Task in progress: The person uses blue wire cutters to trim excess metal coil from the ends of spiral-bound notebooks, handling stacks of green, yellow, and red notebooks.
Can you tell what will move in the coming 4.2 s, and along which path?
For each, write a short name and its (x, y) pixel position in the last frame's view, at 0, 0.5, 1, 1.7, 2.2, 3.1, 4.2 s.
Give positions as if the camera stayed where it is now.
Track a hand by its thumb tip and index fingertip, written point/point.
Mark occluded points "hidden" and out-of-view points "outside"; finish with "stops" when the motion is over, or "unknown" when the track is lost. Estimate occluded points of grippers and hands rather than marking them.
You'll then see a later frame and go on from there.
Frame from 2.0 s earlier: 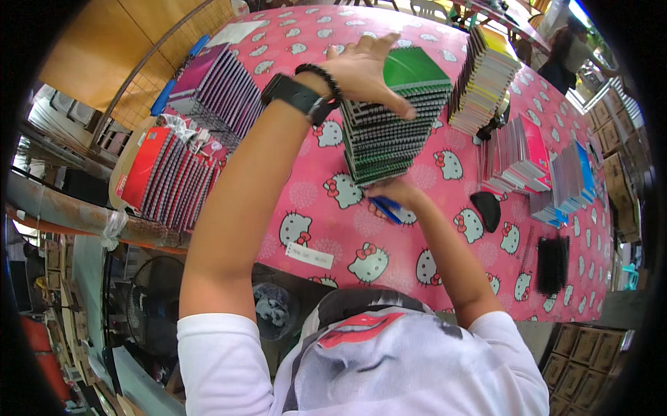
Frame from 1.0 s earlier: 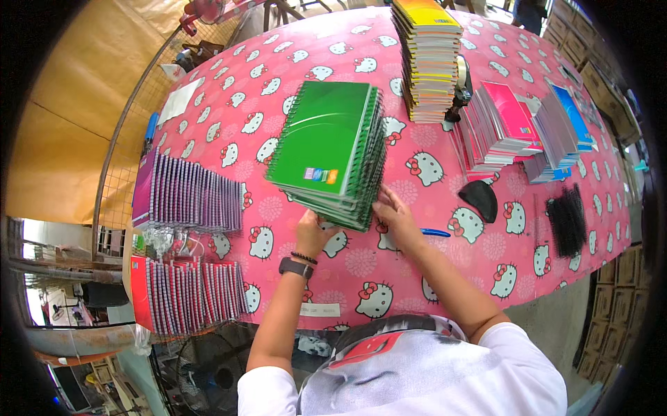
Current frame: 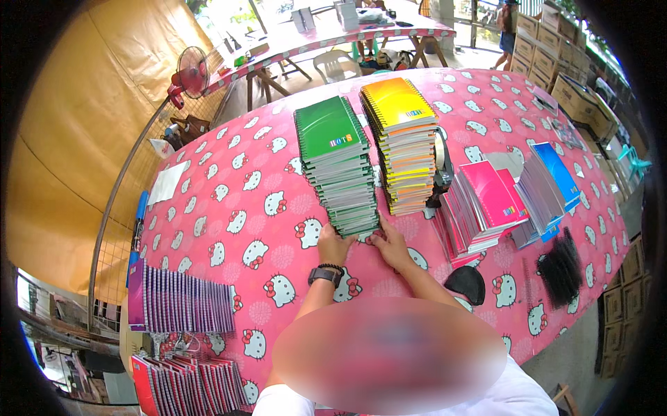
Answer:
stack of green spiral notebooks: (339, 164) (351, 152) (345, 163) stops
stack of red spiral notebooks: (188, 385) (188, 385) (188, 385) (188, 385) (190, 370) (229, 357) (246, 378)
blue wire cutters: hidden hidden (401, 339) (365, 331) stops
left hand: (355, 237)/(341, 227) (360, 226)/(347, 207) (316, 373)/(309, 360) (227, 408)/(217, 401) (242, 390)/(235, 383) (280, 381)/(272, 374) (189, 380)/(203, 338)
right hand: (371, 238)/(377, 210) (381, 232)/(389, 205) (415, 348)/(418, 313) (346, 332)/(333, 309) (236, 363)/(225, 350) (293, 348)/(276, 337) (244, 300)/(240, 299)

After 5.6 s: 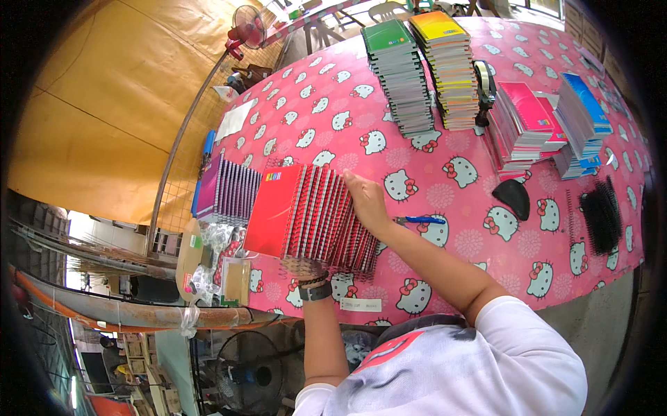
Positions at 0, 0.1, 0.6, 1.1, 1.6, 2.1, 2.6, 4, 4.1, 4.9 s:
left hand: (292, 237)/(297, 227) (293, 238)/(297, 229) (303, 244)/(299, 236) (320, 244)/(305, 237) (240, 257)/(250, 215) (267, 251)/(287, 227) (279, 242)/(302, 222) (246, 238)/(266, 212) (269, 234)/(282, 216) (308, 235)/(303, 226)
right hand: (347, 173)/(342, 183) (341, 172)/(337, 185) (355, 180)/(351, 192) (367, 193)/(362, 205) (347, 168)/(334, 164) (337, 164)/(329, 170) (340, 165)/(330, 168) (341, 196)/(348, 182) (350, 251)/(357, 246) (379, 244)/(381, 224)

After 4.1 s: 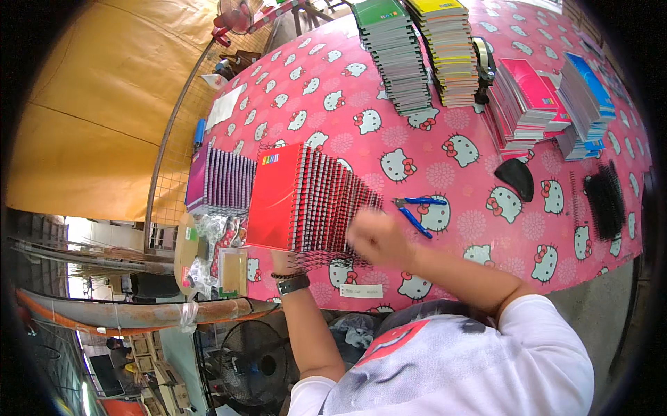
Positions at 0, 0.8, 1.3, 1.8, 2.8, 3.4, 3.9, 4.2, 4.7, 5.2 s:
stack of red spiral notebooks: (310, 204) (306, 208) (306, 208) (304, 211) (312, 203) (298, 182) (290, 181) stops
blue wire cutters: (415, 209) (415, 209) (415, 209) (415, 209) (415, 209) (415, 209) (417, 212) (346, 221) (306, 211) (316, 207)
left hand: (261, 222)/(274, 202) (303, 220)/(298, 211) (315, 224)/(305, 215) (318, 229)/(307, 220) (334, 243)/(328, 229) (298, 222)/(307, 207) (276, 238)/(272, 234) (289, 218)/(272, 227) (283, 223)/(275, 232) (287, 225)/(280, 230)
right hand: (347, 237)/(354, 231) (377, 227)/(378, 206) (366, 186)/(363, 175) (365, 184)/(357, 184) (372, 240)/(378, 218) (376, 235)/(371, 202) (436, 224)/(430, 205) (360, 235)/(347, 204) (334, 219)/(333, 190) (341, 216)/(338, 188)

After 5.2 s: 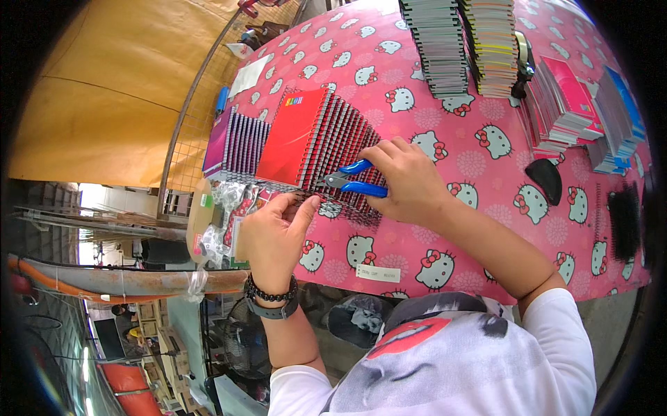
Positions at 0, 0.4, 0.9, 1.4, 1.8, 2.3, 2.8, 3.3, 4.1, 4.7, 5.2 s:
blue wire cutters: (351, 180) (343, 188) (351, 185) (357, 187) (356, 190) (355, 190) (358, 191) (362, 194) (370, 196) (369, 200) (377, 201)
bunch of black coil offcuts: hidden hidden hidden hidden (301, 207) (307, 209) (313, 210) (317, 214) (319, 214) (330, 213) (332, 216)
left hand: (311, 198)/(302, 202) (310, 199)/(303, 203) (313, 201)/(306, 199) (308, 200)/(305, 200) (317, 202)/(310, 201) (322, 203)/(317, 202) (326, 203)/(319, 201) (335, 207)/(327, 202) (329, 208)/(325, 205) (344, 208)/(337, 206) (346, 209)/(340, 207)
right hand: (369, 194)/(368, 164) (367, 200)/(363, 169) (374, 198)/(368, 165) (378, 199)/(374, 170) (381, 204)/(376, 175) (379, 201)/(371, 174) (383, 198)/(376, 176) (387, 207)/(379, 181) (390, 205)/(384, 181) (387, 207)/(386, 188) (393, 216)/(391, 195)

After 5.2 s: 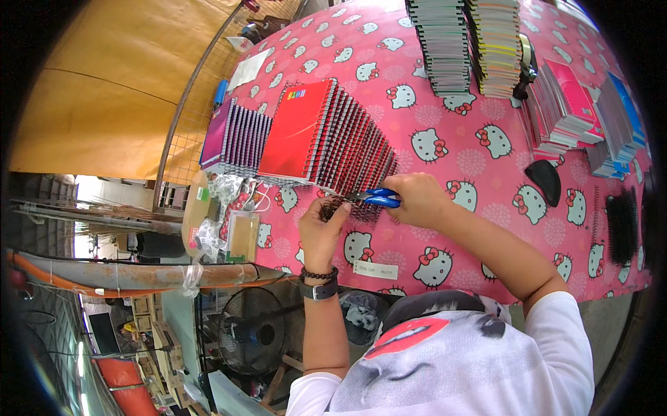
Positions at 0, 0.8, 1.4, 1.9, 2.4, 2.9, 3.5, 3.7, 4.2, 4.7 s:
blue wire cutters: (376, 197) (460, 171) (497, 177) (504, 175) (462, 193) (454, 210) (383, 199) stops
bunch of black coil offcuts: (330, 210) (359, 246) hidden hidden hidden hidden hidden hidden hidden hidden
left hand: (345, 204)/(339, 201) (363, 249)/(359, 236) (327, 246)/(334, 253) (291, 333)/(299, 327) (337, 277)/(327, 266) (375, 279)/(351, 259) (355, 216)/(338, 206) (358, 205)/(344, 200) stops
right hand: (393, 212)/(390, 191) (456, 182)/(460, 161) (488, 186)/(495, 170) (492, 181)/(499, 172) (457, 203)/(459, 183) (450, 220)/(451, 198) (395, 212)/(391, 185) (394, 209)/(391, 181) stops

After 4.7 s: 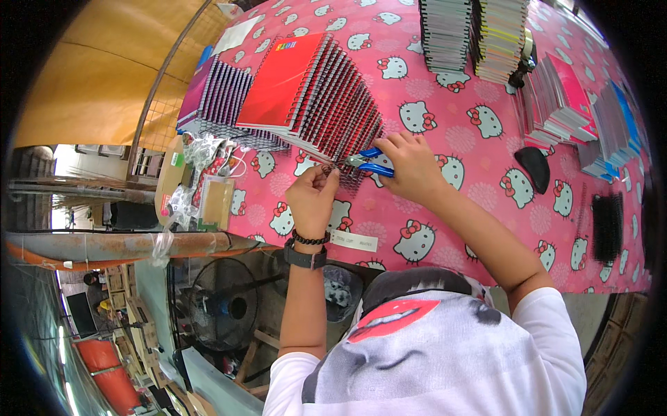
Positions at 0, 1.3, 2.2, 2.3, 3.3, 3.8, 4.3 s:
blue wire cutters: (369, 162) (373, 169) (370, 174) (370, 174) (374, 175) (380, 175) (381, 176)
bunch of black coil offcuts: (322, 177) (325, 181) (331, 182) (331, 182) (335, 184) (327, 187) (329, 190)
left hand: (337, 169)/(328, 167) (338, 173)/(331, 170) (346, 177)/(336, 172) (346, 178)/(335, 172) (351, 179)/(340, 174) (344, 181)/(334, 177) (348, 184)/(340, 183)
right hand: (380, 172)/(382, 151) (385, 182)/(384, 163) (385, 185)/(384, 166) (386, 185)/(384, 167) (388, 188)/(388, 167) (391, 189)/(392, 170) (392, 189)/(393, 172)

